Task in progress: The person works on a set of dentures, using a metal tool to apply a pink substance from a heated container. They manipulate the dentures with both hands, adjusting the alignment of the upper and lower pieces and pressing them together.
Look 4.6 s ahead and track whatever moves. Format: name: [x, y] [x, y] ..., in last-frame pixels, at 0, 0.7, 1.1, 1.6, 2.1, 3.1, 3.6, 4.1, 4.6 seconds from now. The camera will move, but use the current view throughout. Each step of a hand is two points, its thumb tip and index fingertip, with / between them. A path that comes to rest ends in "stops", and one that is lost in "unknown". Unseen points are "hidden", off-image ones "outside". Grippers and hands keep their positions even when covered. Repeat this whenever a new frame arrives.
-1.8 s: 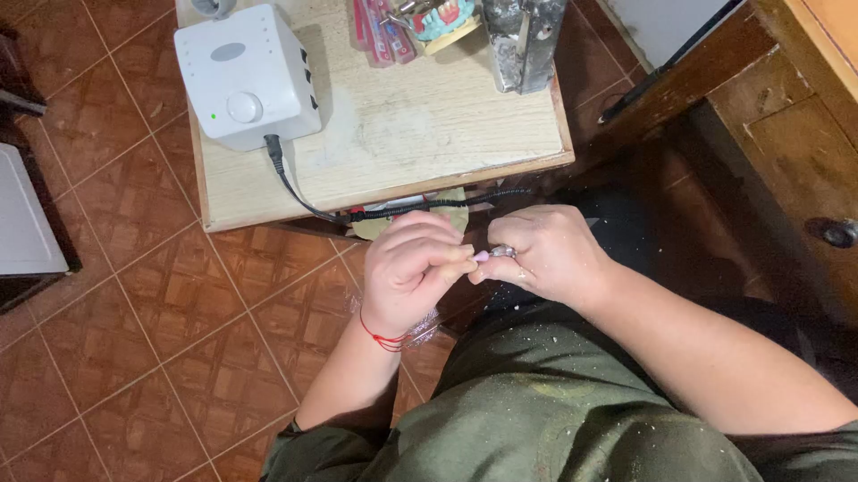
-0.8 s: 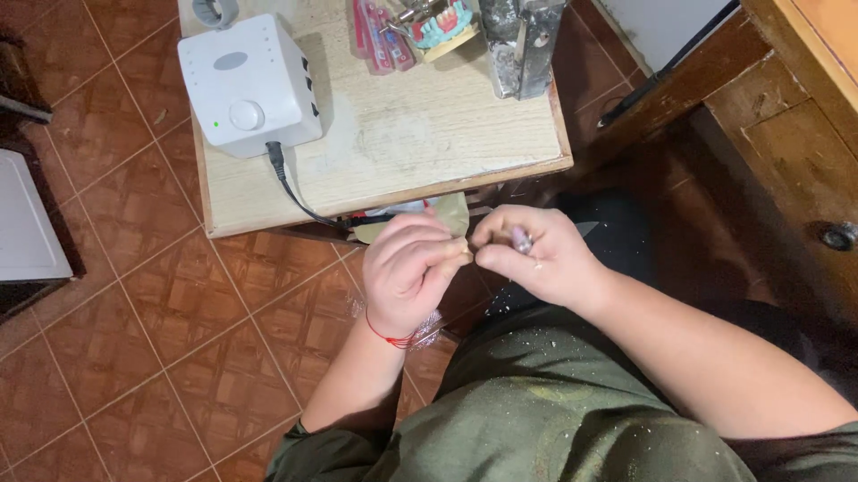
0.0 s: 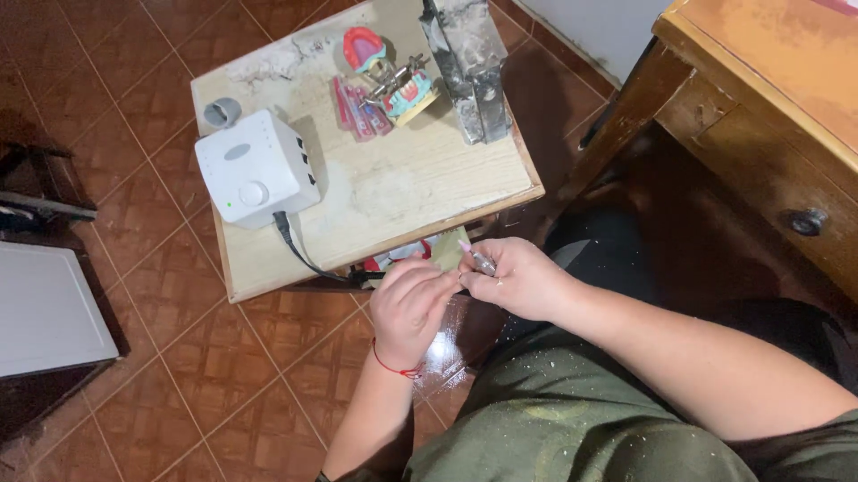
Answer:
rotary dental handpiece with pink bur: [484, 264] [492, 246] [474, 224] [379, 201] [353, 170] hidden hidden hidden hidden
left hand: [457, 283]/[458, 273] [405, 235]/[411, 234] [320, 188]/[321, 190] [322, 196]/[314, 195] [325, 190]/[316, 192] outside outside outside outside
right hand: [465, 278]/[468, 282] [481, 261]/[478, 262] [451, 233]/[458, 240] [351, 196]/[353, 181] [385, 200]/[379, 210] outside outside outside outside

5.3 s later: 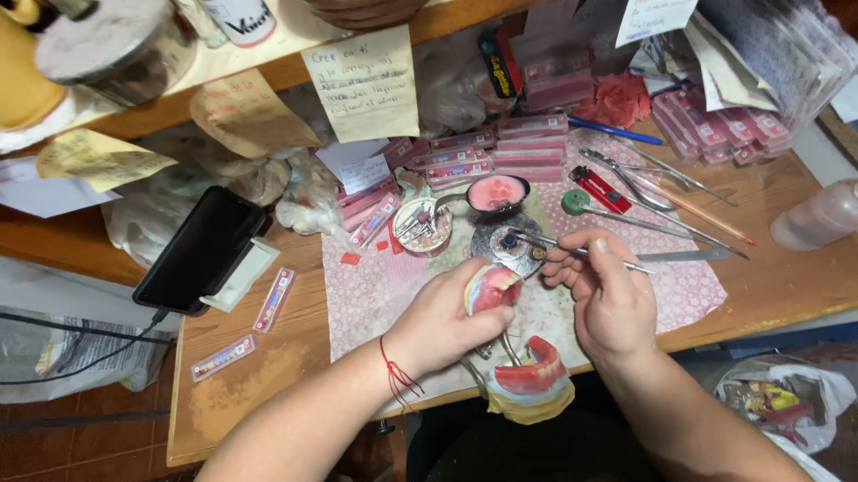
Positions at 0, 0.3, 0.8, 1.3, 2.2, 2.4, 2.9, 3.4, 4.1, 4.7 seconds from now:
metal wax spatula: [581, 252] [579, 255] [576, 256] [578, 255] [579, 258] [579, 259] [579, 258] [573, 303] [548, 314] [547, 316]
left hand: [511, 322]/[500, 283] [500, 321]/[495, 282] [501, 319]/[490, 279] [500, 318]/[488, 289] [499, 317]/[490, 288] [499, 319]/[490, 290] [496, 318]/[488, 290] [493, 313]/[482, 299] [491, 313]/[492, 293] [492, 312]/[486, 293]
right hand: [599, 243]/[566, 241] [597, 244]/[563, 243] [589, 250]/[556, 245] [591, 254]/[562, 246] [587, 258]/[561, 251] [586, 258]/[560, 251] [588, 257]/[561, 251] [590, 312]/[549, 302] [559, 323]/[525, 315] [558, 321]/[524, 315]

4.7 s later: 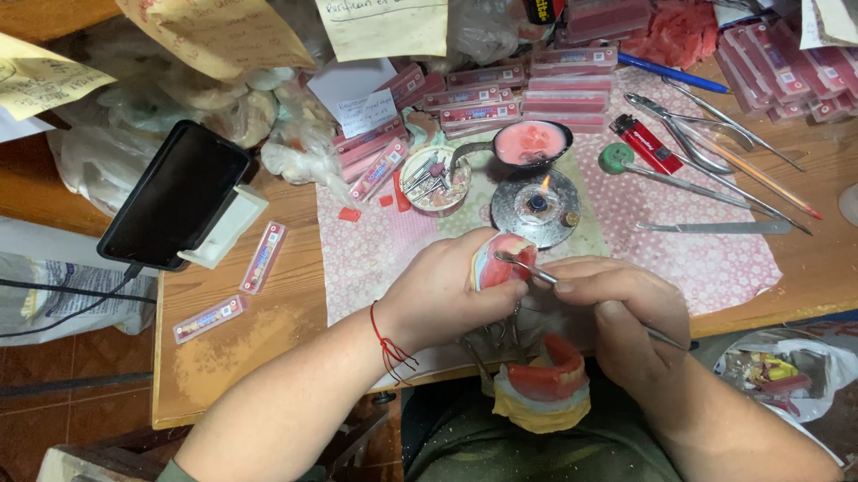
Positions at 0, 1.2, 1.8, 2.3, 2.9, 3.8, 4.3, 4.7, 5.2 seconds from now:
metal wax spatula: [593, 301] [583, 310] [621, 267] [642, 171] [621, 177] [620, 179] [630, 179] [613, 270] [603, 303]
right hand: [609, 309]/[560, 296] [589, 313]/[547, 292] [618, 272]/[598, 256] [653, 162]/[625, 160] [632, 175]/[609, 166] [637, 174]/[606, 163] [654, 171]/[612, 165] [654, 272]/[612, 269] [628, 316]/[590, 298]

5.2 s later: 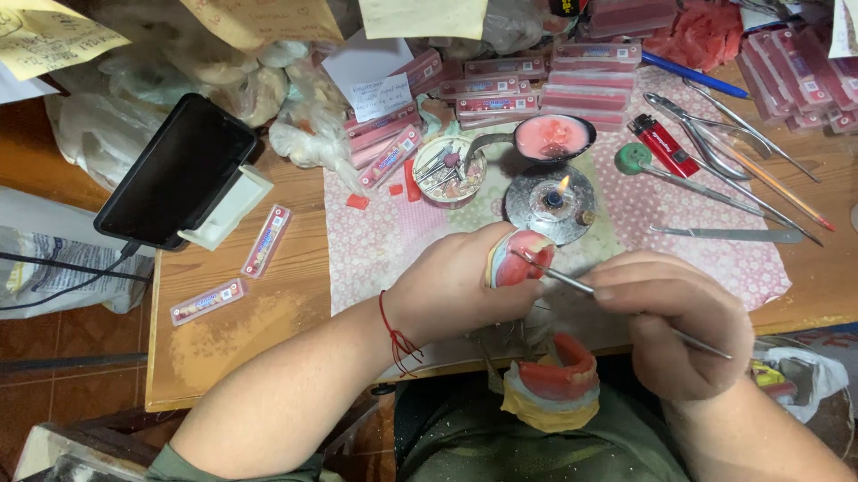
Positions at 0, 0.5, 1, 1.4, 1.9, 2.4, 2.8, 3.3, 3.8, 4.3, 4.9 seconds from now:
metal wax spatula: [622, 304] [626, 316] [673, 245] [653, 177] [645, 179] [643, 175] [673, 194] [633, 292] [619, 306] [611, 302] [606, 315]
right hand: [648, 318]/[608, 298] [648, 327]/[607, 307] [708, 267]/[679, 250] [668, 180]/[643, 170] [662, 178]/[638, 168] [674, 166]/[633, 161] [708, 191]/[661, 182] [660, 296]/[623, 294] [654, 345]/[609, 302] [646, 338]/[603, 295] [633, 354]/[588, 303]

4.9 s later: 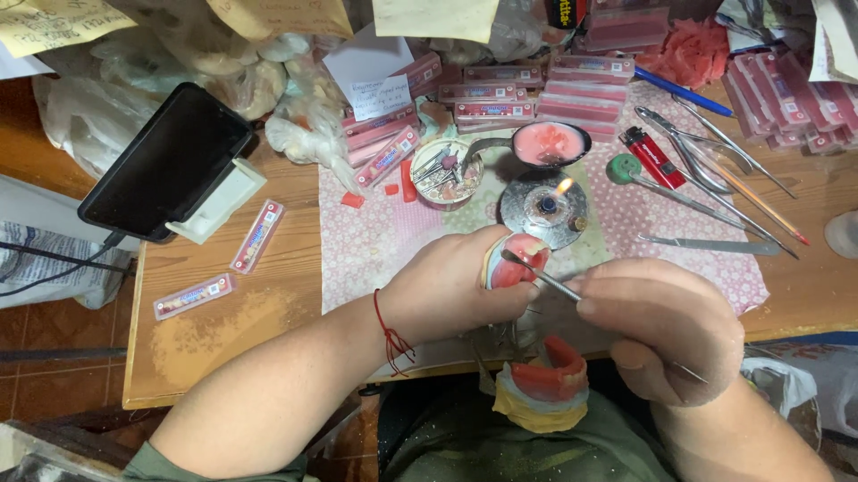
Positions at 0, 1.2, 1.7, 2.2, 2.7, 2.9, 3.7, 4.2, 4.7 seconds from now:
denture set on metal articulator: [528, 331] [527, 330] [527, 331] [526, 331] [510, 313] [498, 303] [479, 305] stops
metal wax spatula: [603, 316] [622, 325] [636, 317] [666, 201] [725, 213] [674, 226] [655, 235] [637, 230] [646, 233]
left hand: [529, 293]/[514, 265] [530, 292]/[522, 258] [532, 293]/[519, 259] [527, 296]/[517, 262] [512, 281]/[516, 238] [496, 275]/[512, 224] [470, 293]/[510, 246] [473, 307]/[497, 242] [307, 269]/[306, 228]
right hand: [629, 354]/[585, 305] [652, 362]/[609, 313] [663, 350]/[625, 310] [688, 207]/[655, 192] [682, 211]/[682, 206] [659, 227]/[650, 217] [645, 234]/[644, 234] [647, 230]/[649, 229] [698, 237]/[698, 194]

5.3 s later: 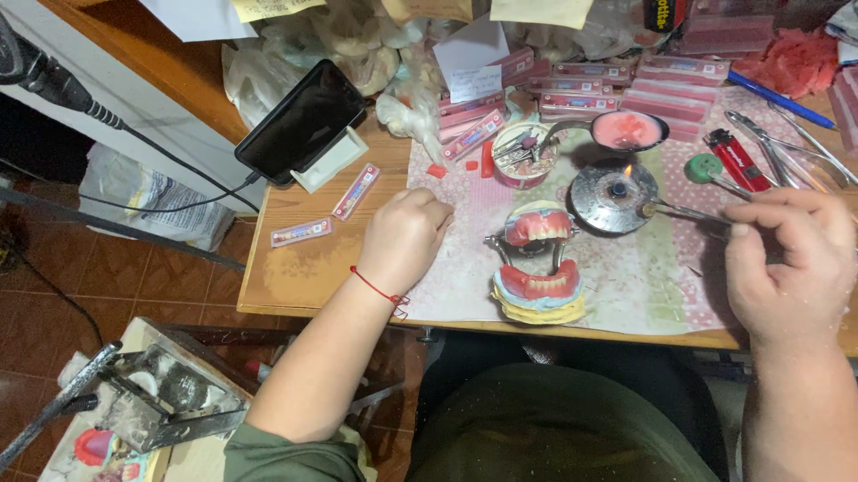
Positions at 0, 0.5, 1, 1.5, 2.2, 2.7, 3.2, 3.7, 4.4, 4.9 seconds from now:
denture set on metal articulator: [538, 262] [538, 262] [546, 259] [548, 261] [549, 269] stops
small artificial tooth: hidden hidden hidden [537, 232] [531, 247] [534, 251] [535, 254] stops
left hand: [448, 218]/[448, 216] [419, 219]/[431, 210] [508, 240]/[516, 231] [529, 237]/[528, 222] [534, 254]/[523, 251] [530, 255]/[526, 255] [525, 257]/[527, 256] [528, 260]/[527, 257] stops
right hand: [748, 221]/[734, 212] [724, 244]/[702, 242] [562, 245]/[553, 192] [564, 239]/[554, 193] [566, 250]/[559, 211] [565, 251]/[558, 214] [568, 253]/[558, 216] [562, 260]/[557, 219] stops

